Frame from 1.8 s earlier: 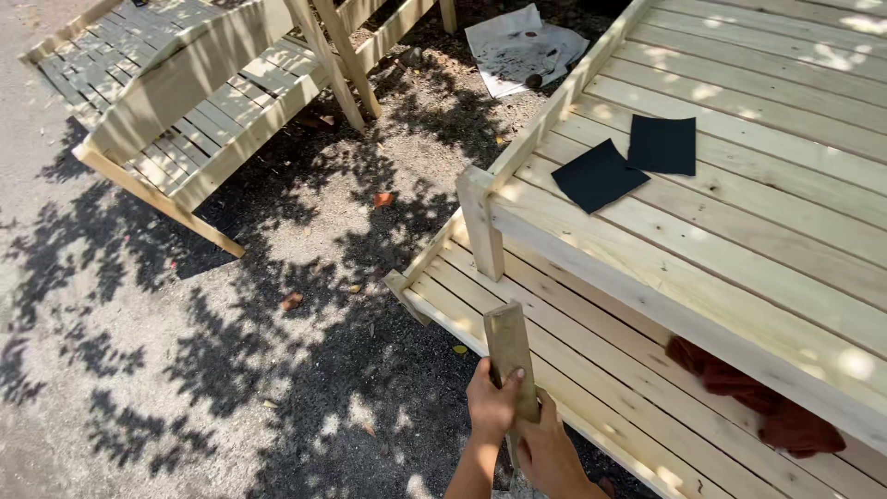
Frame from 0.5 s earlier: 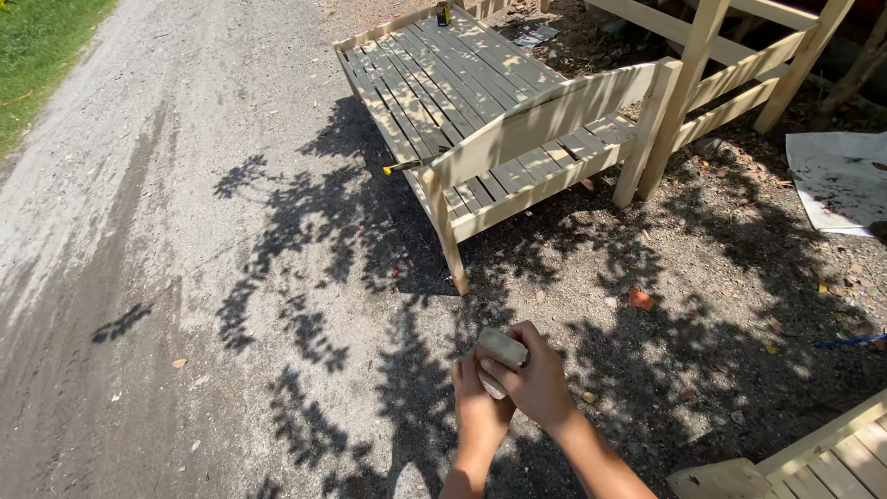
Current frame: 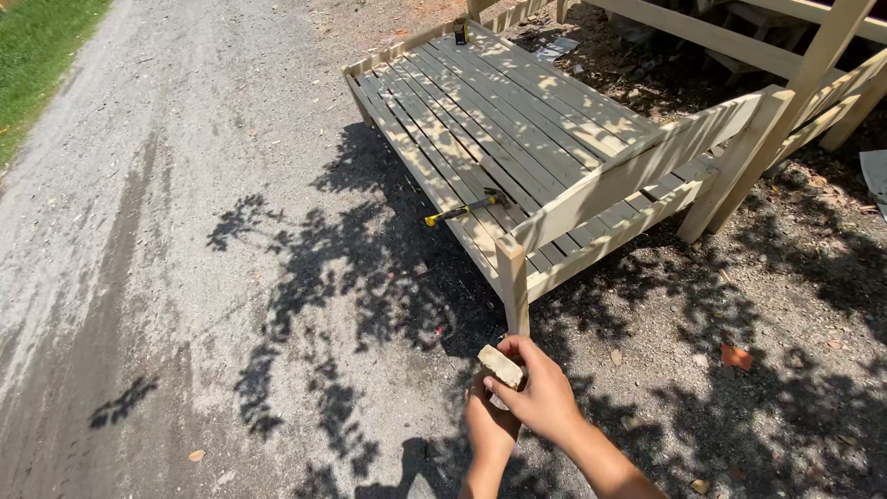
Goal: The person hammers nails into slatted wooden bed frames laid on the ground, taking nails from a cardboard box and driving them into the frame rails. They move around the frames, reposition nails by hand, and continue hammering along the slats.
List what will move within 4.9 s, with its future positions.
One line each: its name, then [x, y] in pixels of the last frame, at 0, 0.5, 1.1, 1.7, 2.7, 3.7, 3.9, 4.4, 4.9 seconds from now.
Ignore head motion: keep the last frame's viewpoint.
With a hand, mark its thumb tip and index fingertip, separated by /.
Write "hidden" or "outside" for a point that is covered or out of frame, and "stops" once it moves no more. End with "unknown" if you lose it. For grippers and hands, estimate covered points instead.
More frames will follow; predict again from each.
short wooden block: [500, 374] [418, 243] [410, 175] [421, 150] [417, 192] [402, 179] [402, 172] [422, 157] [455, 135]
yellow and black claw hammer: [467, 209] [467, 209] [467, 209] [467, 209] [473, 220] [446, 183] [435, 169] [467, 128] [486, 134]
left hand: [520, 380]/[503, 365] [427, 232]/[415, 226] [398, 148]/[413, 148] [431, 135]/[433, 133] [427, 182]/[429, 190] [408, 151]/[410, 164] [407, 145]/[411, 154] [428, 135]/[430, 144] [460, 115]/[461, 120]
right hand: [489, 382]/[503, 349] [411, 247]/[410, 228] [402, 176]/[409, 158] [428, 149]/[435, 141] [446, 219]/[466, 221] [430, 186]/[443, 179] [420, 172]/[430, 165] [454, 130]/[458, 123] [479, 137]/[480, 130]

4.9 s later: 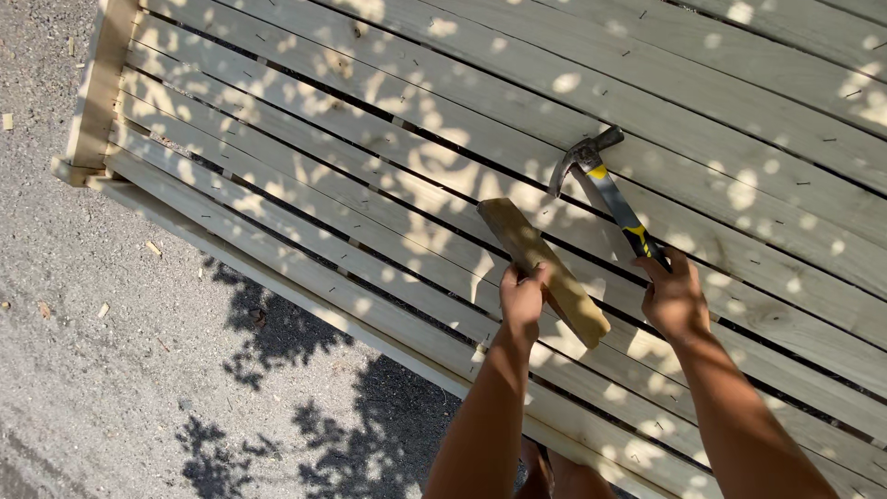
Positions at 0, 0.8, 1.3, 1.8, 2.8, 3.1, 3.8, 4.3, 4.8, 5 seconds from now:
short wooden block: [543, 272] [560, 237] stops
yellow and black claw hammer: [622, 215] [633, 234] stops
long pale wooden slat: [471, 362] [475, 370] [478, 377] [486, 378] [516, 302] stops
long pale wooden slat: [488, 330] [488, 330] [488, 330] [488, 330] [493, 340] [493, 338] [487, 357] [480, 371] [476, 378] [476, 380]
left hand: [548, 237]/[544, 229] [439, 356]/[448, 323] [460, 348]/[451, 329] [465, 338]/[454, 339] [460, 335]/[456, 294] [440, 308]/[451, 283] [451, 315]/[441, 306] [440, 327]/[435, 324] [438, 340]/[434, 328] [436, 352]/[434, 330]
right hand: [644, 270]/[624, 238] [515, 394]/[531, 365] [513, 375]/[535, 373] [535, 378]/[550, 397] [533, 380]/[555, 352] [549, 377]/[561, 344] [538, 362]/[552, 371] [534, 380]/[546, 386] [523, 391]/[533, 395] [521, 402]/[533, 399]

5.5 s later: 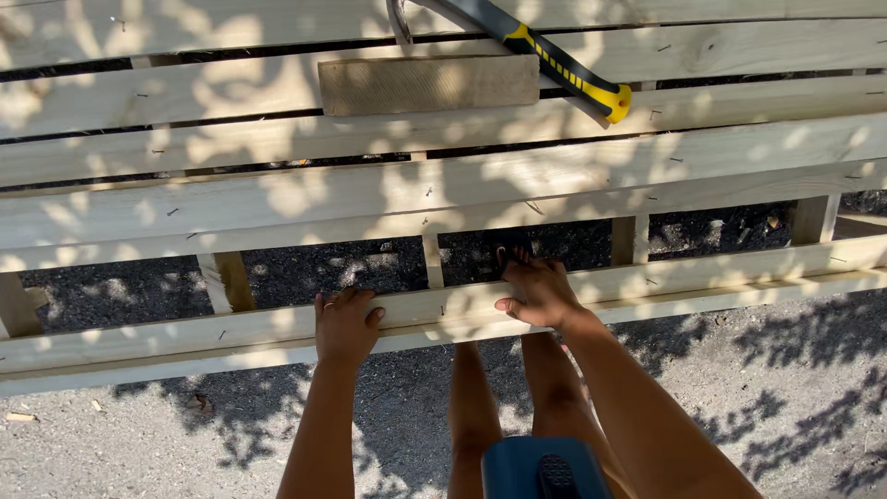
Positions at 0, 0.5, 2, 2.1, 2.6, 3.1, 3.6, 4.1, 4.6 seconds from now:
long pale wooden slat: [430, 187] [430, 187] [443, 225] [446, 235] [433, 255] [435, 249] [434, 262] [441, 271] [443, 275]
long pale wooden slat: [427, 223] [427, 223] [427, 223] [427, 223] [427, 223] [427, 223] [427, 223] [425, 225] [407, 174]
left hand: [381, 311]/[372, 291] [385, 330]/[369, 298] [324, 226]/[341, 221] [329, 240]/[343, 235] [331, 256]/[343, 254] [342, 254]/[365, 272] [403, 260]/[391, 248] [447, 296]/[424, 252] [439, 301]/[426, 248]
right hand: [492, 306]/[500, 277] [489, 318]/[498, 289] [537, 237]/[536, 195] [539, 246]/[539, 206] [523, 270]/[516, 229] [525, 262]/[507, 218] [520, 256]/[513, 218] [523, 201]/[538, 198] [523, 273]/[529, 222]

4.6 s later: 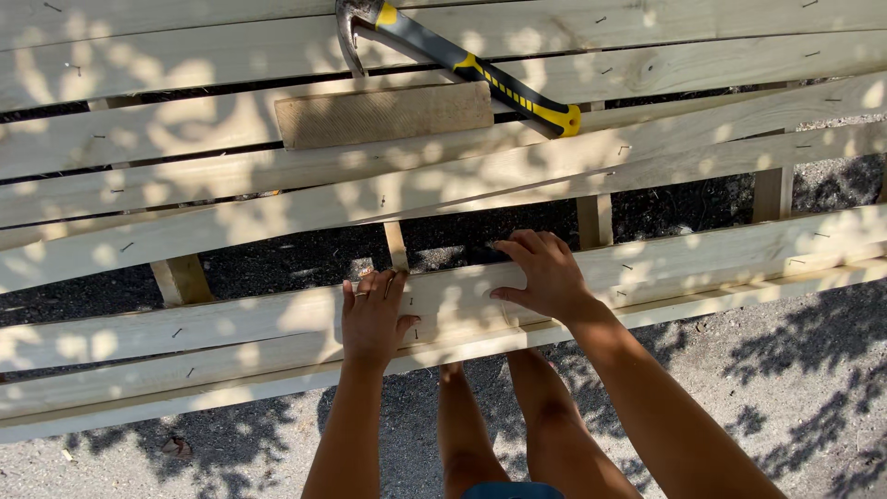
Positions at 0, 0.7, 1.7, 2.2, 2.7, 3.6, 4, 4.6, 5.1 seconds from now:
long pale wooden slat: [416, 298] [402, 286] [393, 267] [396, 267] [387, 302] [426, 310] [602, 288] [689, 286] [722, 276]
left hand: [416, 324]/[400, 272] [400, 310]/[386, 264] [397, 268]/[356, 233] [377, 243]/[340, 245] [358, 291]/[334, 292] [568, 238]/[577, 224] [779, 244]/[790, 223] [828, 236]/[798, 238] [799, 231]/[767, 240]
right hand: [496, 292]/[499, 241] [501, 299]/[490, 240] [486, 273]/[480, 223] [493, 277]/[496, 226] [479, 306]/[481, 261] [539, 294]/[545, 264] [828, 276]/[810, 273] [814, 259]/[798, 258] [794, 262]/[782, 259]

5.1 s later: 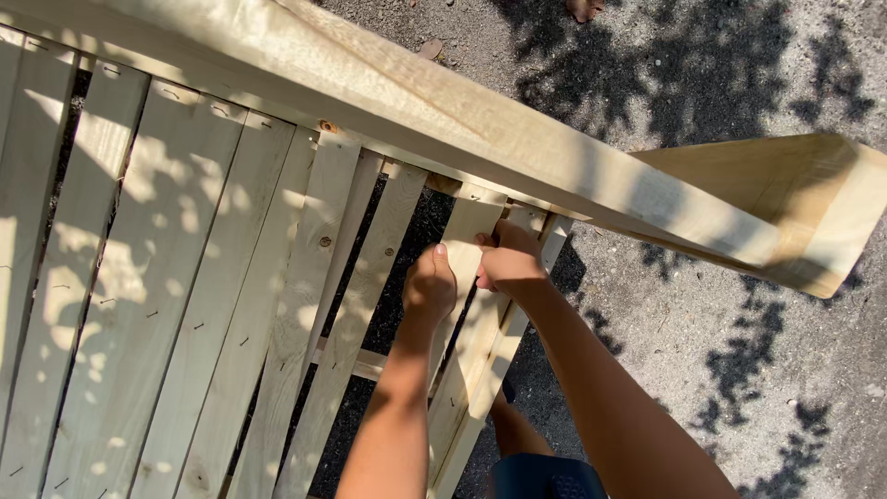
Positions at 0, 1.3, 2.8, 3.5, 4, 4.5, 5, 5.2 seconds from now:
long pale wooden slat: [438, 347] outside outside stops
long pale wooden slat: [273, 409] [273, 409] outside outside stops
left hand: [442, 237]/[451, 246] [360, 308]/[341, 290] outside outside outside outside outside outside
right hand: [481, 244]/[477, 246] [386, 325]/[373, 300] [242, 490]/[232, 487] [162, 450]/[125, 433] outside outside outside outside

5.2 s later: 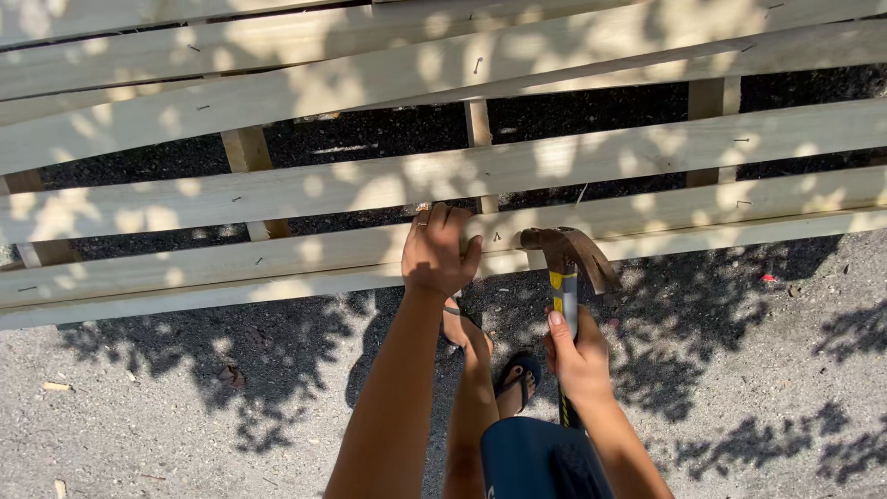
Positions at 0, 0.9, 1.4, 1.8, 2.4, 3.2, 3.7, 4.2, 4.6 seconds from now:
yellow and black claw hammer: [567, 322] [555, 331] [554, 339] [558, 332] [568, 336] [573, 334] [583, 334] [566, 320] [551, 335]
left hand: [478, 244]/[469, 216] [498, 253]/[487, 242] [495, 258]/[489, 223] [495, 253]/[487, 220] [463, 228]/[448, 218] [466, 210]/[454, 227] [471, 201]/[452, 239] stops
right hand: [556, 317]/[551, 326] [542, 320]/[528, 334] [541, 321]/[529, 335] [543, 320]/[532, 333] [555, 312]/[542, 323] [562, 321]/[560, 328] [579, 331]/[576, 334] [561, 324]/[555, 323] [546, 327]/[546, 328]

